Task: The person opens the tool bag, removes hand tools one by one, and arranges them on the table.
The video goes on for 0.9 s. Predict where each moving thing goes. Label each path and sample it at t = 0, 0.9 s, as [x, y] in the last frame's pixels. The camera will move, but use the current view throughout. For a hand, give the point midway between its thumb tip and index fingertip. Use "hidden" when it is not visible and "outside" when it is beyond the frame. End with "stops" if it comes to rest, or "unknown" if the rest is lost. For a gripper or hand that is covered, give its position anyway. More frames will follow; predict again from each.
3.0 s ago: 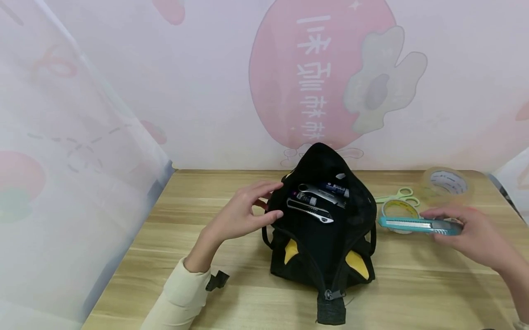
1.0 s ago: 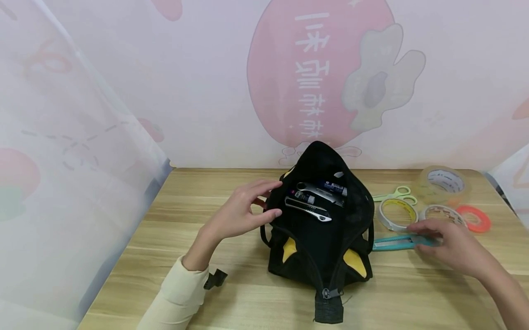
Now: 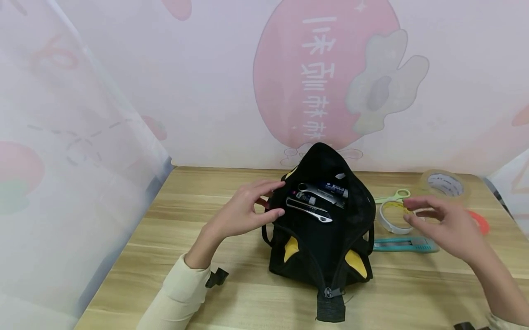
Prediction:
right hand: [392, 211] [349, 181]

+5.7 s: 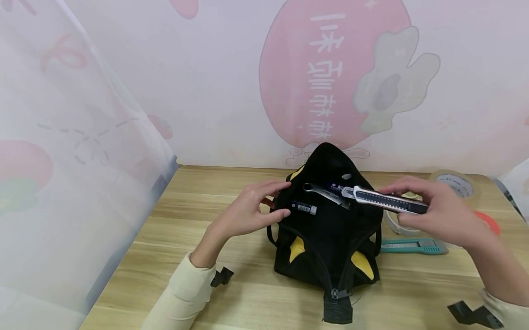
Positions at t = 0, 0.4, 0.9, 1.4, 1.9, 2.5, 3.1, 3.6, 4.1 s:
black and white utility knife: [385, 201] [411, 211] [436, 234] [431, 257] [427, 258] [429, 256] stops
right hand: [377, 204] [401, 213] [425, 237] [422, 260] [418, 261] [418, 258] [409, 233] [383, 212] [359, 198]

